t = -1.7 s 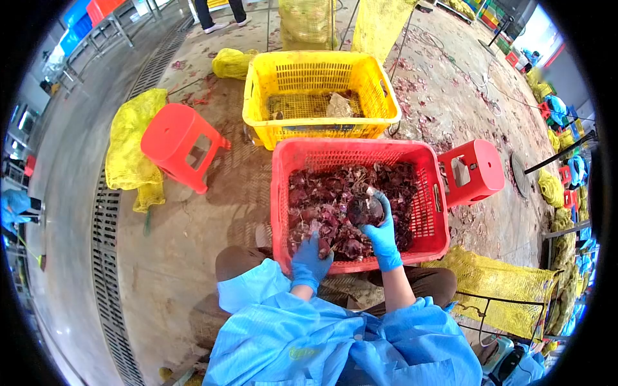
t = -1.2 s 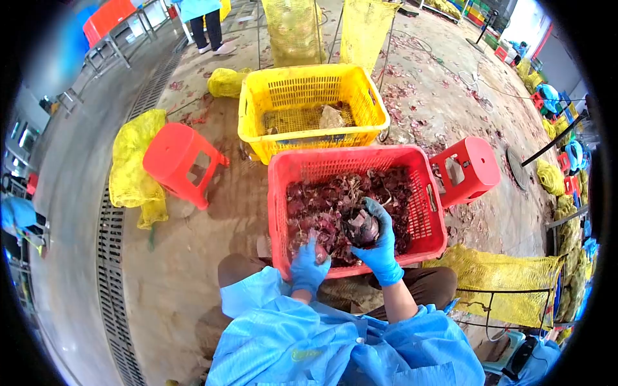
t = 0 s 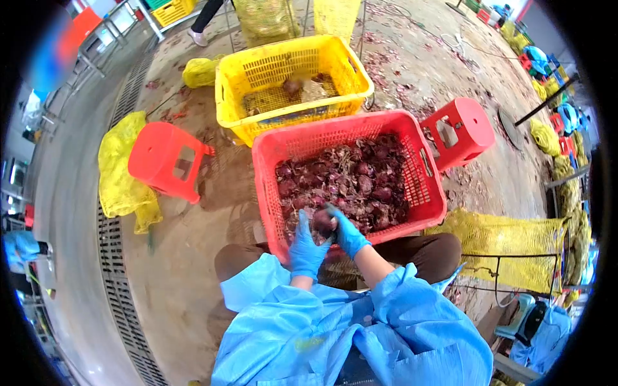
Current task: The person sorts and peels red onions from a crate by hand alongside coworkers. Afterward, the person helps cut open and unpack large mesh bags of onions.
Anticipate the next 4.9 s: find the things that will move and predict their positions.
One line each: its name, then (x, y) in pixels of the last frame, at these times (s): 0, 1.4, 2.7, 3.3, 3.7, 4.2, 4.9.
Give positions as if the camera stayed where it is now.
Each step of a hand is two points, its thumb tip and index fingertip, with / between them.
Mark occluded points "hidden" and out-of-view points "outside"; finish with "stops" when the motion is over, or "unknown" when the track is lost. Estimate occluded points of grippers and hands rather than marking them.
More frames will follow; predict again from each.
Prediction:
red onion: (323, 223) (338, 192) (342, 202) (329, 129) outside hidden hidden
left hand: (332, 236)/(301, 211) (320, 231)/(307, 216) (345, 218)/(333, 187) (274, 191)/(250, 178) (268, 198)/(251, 185) (266, 194)/(249, 179) (268, 198)/(252, 184)
right hand: (329, 208)/(321, 205) (351, 178)/(327, 186) (353, 196)/(333, 198) (336, 106)/(333, 113) outside (367, 228)/(371, 222) (305, 207)/(302, 198)

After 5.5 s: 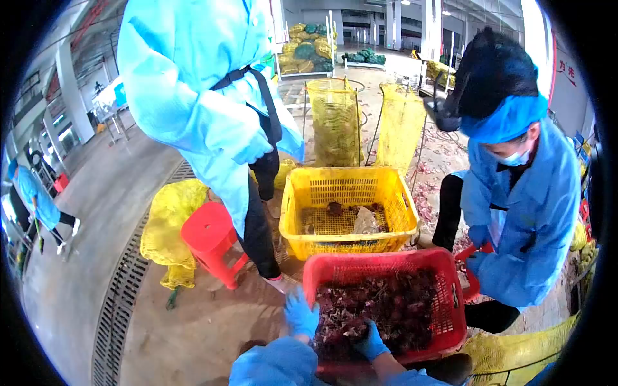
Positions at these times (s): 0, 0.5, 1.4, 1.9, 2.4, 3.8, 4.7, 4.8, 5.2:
red onion: (356, 330) (345, 337) (337, 347) (344, 334) (342, 338) (342, 338) (401, 319) (401, 319) (384, 286)
left hand: (314, 304)/(297, 286) (350, 336)/(354, 328) (331, 333)/(341, 334) (337, 328)/(346, 331) (335, 328)/(345, 331) (338, 336)/(342, 333) (343, 353)/(337, 344) (344, 353)/(338, 345) (341, 351)/(333, 351)
right hand: (368, 319)/(355, 320) (351, 330)/(344, 329) (343, 337)/(349, 328) (348, 334)/(352, 326) (346, 337)/(353, 326) (333, 349)/(348, 328) (394, 331)/(412, 307) (396, 329)/(411, 306) (397, 284)/(389, 276)

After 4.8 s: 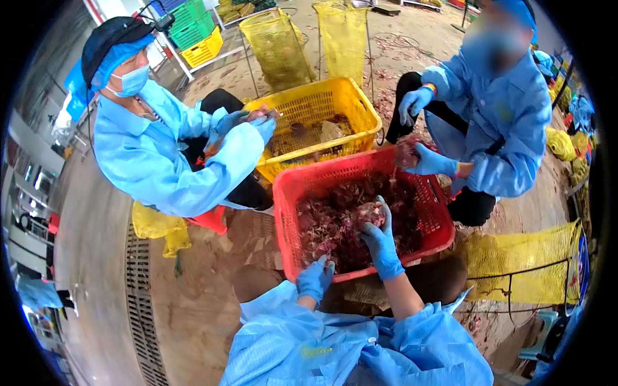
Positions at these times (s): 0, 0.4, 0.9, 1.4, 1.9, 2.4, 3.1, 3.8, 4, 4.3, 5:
red onion: (370, 215) (346, 185) (321, 120) hidden hidden hidden hidden hidden hidden hidden hidden
left hand: (332, 265)/(325, 258) (329, 263)/(322, 265) (328, 265)/(324, 270) (327, 265)/(324, 268) (355, 250)/(341, 223) (348, 235)/(353, 223) (323, 262)/(320, 256) (327, 262)/(321, 263) stops
right hand: (365, 226)/(378, 201) (358, 181)/(349, 175) (363, 259)/(365, 244) (360, 228)/(355, 235) (363, 231)/(340, 233) (361, 243)/(365, 229) unknown

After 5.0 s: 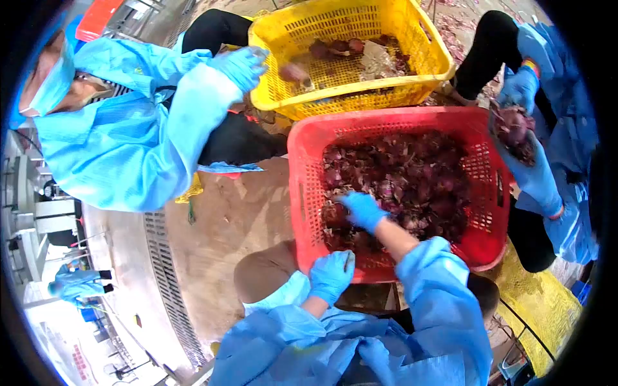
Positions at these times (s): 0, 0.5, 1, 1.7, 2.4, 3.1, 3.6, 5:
red onion: hidden (368, 223) (374, 243) (366, 275) (352, 289) (371, 277) (485, 304) hidden
left hand: (353, 256)/(347, 256) (351, 257)/(346, 250) (369, 260)/(363, 235) (368, 291)/(341, 255) (350, 301)/(349, 256) (358, 299)/(356, 250) (359, 278)/(359, 239) (346, 260)/(341, 250)
right hand: (350, 211)/(339, 199) (373, 206)/(364, 209) (373, 248)/(376, 236) (390, 292)/(386, 252) (357, 304)/(374, 271) (375, 268)/(368, 234) (497, 315)/(491, 304) (514, 311)/(524, 296)

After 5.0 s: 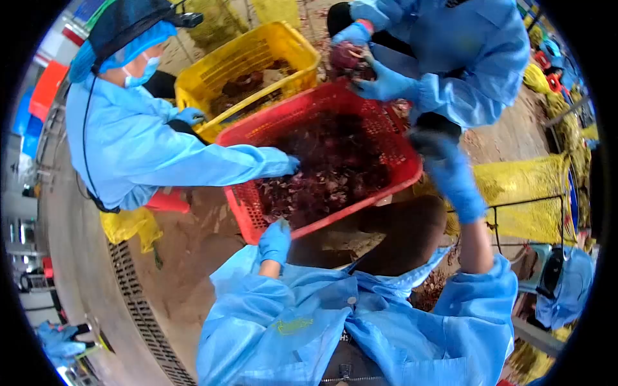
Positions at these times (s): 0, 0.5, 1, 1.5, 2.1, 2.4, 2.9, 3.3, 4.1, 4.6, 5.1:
red onion: hidden hidden (329, 187) (286, 187) (281, 182) (279, 191) (293, 195) (287, 186) (316, 166) hidden hidden
left hand: (286, 222)/(281, 219) (293, 223)/(291, 227) (290, 218)/(290, 220) (292, 201)/(261, 172) (286, 195)/(257, 168) (269, 192)/(283, 180) (285, 193)/(295, 184) (269, 199)/(284, 193) (282, 218)/(279, 224) (282, 218)/(279, 228) (285, 221)/(281, 231)
right hand: (428, 159)/(422, 138) (329, 198)/(331, 182) (325, 179)/(330, 174) (290, 179)/(277, 186) (282, 170)/(276, 179) (281, 169)/(273, 175) (292, 178)/(282, 181) (294, 173)/(282, 175) (325, 143)/(311, 147) (320, 173)/(320, 170) (298, 225)/(296, 212)

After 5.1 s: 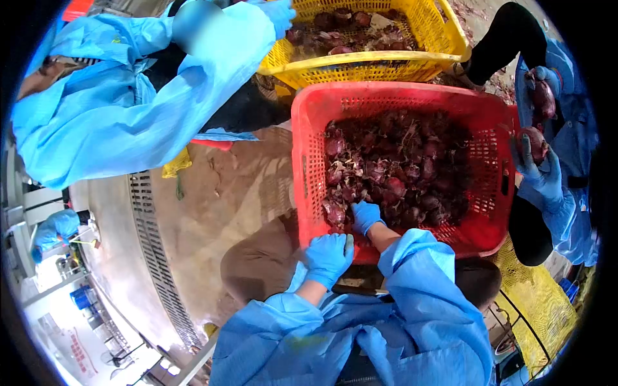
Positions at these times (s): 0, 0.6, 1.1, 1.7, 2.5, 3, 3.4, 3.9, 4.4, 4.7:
red onion: hidden (386, 205) (361, 222) (360, 226) (399, 214) (412, 220) (425, 220) outside (365, 16) (365, 16)
left hand: (350, 238)/(340, 245) (349, 238)/(342, 238) (379, 253)/(334, 208) (364, 248)/(351, 219) (361, 250)/(337, 217) (354, 241)/(340, 213) (359, 243)/(350, 225) (358, 238)/(350, 237) stops
right hand: (354, 223)/(357, 205) (397, 187)/(378, 190) (375, 215)/(353, 213) (353, 241)/(357, 217) (431, 240)/(405, 218) (446, 252)/(420, 223) (446, 215)/(428, 209) (423, 159)/(421, 150) (388, 198)/(390, 177) (392, 212)/(395, 187)

